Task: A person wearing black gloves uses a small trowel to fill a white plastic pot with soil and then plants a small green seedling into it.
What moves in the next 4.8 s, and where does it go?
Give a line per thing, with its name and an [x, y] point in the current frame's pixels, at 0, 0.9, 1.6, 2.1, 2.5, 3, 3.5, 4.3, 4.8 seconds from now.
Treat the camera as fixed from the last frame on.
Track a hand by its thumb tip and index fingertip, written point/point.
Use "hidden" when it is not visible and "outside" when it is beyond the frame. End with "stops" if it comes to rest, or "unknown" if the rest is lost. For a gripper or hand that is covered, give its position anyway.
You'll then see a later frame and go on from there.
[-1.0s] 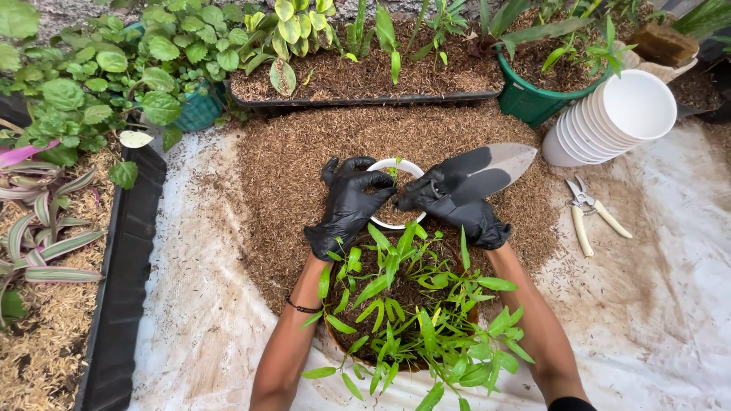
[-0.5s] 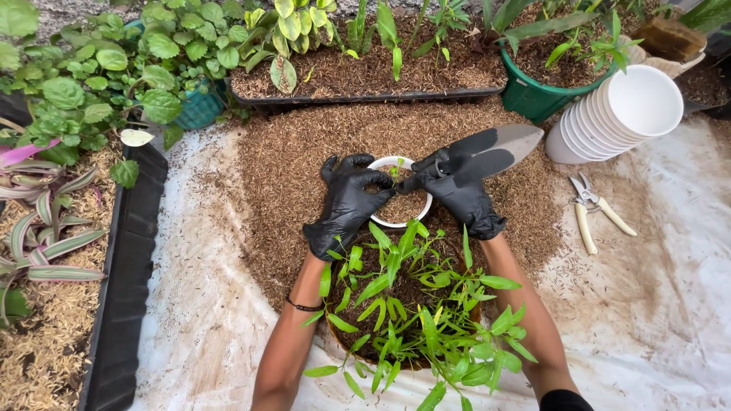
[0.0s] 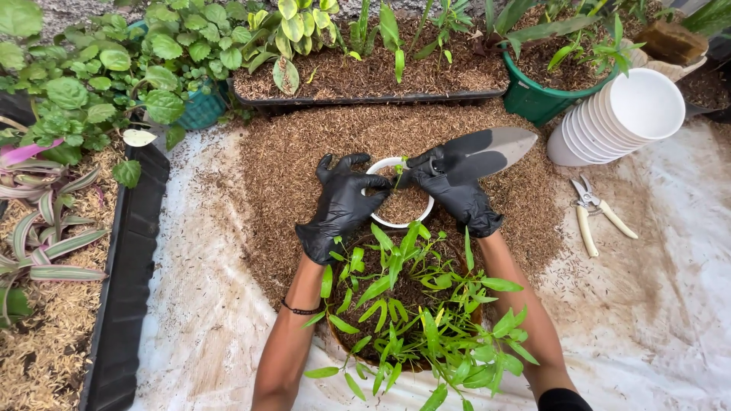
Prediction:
small metal trowel with black handle: [479, 155] [474, 144] [483, 151] [469, 160] [492, 150] [479, 154] [487, 145] [495, 156] [474, 159]
left hand: [389, 195]/[391, 185] [383, 202]/[384, 201] [380, 202]/[387, 192] [382, 203]/[388, 196] [389, 207]/[388, 203] [381, 199]/[382, 192] [385, 198]/[387, 191] [370, 182]/[376, 167] [380, 188]/[383, 179]
right hand: [412, 175]/[411, 168] [410, 171]/[410, 165] [413, 178]/[409, 178] [418, 195]/[412, 189] [417, 190]/[415, 181] [412, 181]/[408, 179] [423, 182]/[424, 177] [417, 181]/[417, 171] [405, 177]/[403, 170]

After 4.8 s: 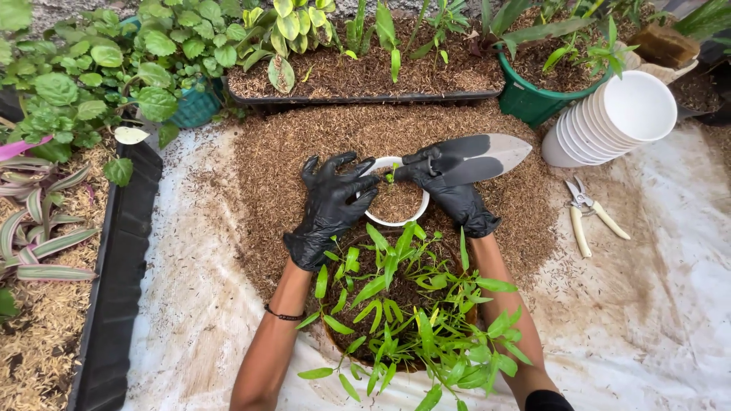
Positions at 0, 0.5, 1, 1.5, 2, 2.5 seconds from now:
small metal trowel with black handle: [471, 160] [477, 155] [481, 156] [469, 157] [484, 149] [488, 141]
left hand: [377, 189]/[380, 179] [375, 201]/[379, 197] [376, 199]/[373, 191] [384, 203]/[381, 203] stops
right hand: [402, 177]/[400, 170] [408, 188]/[406, 183] [405, 178]/[402, 173] [407, 174]/[404, 169] [413, 173]/[408, 169] [418, 167]/[414, 168]

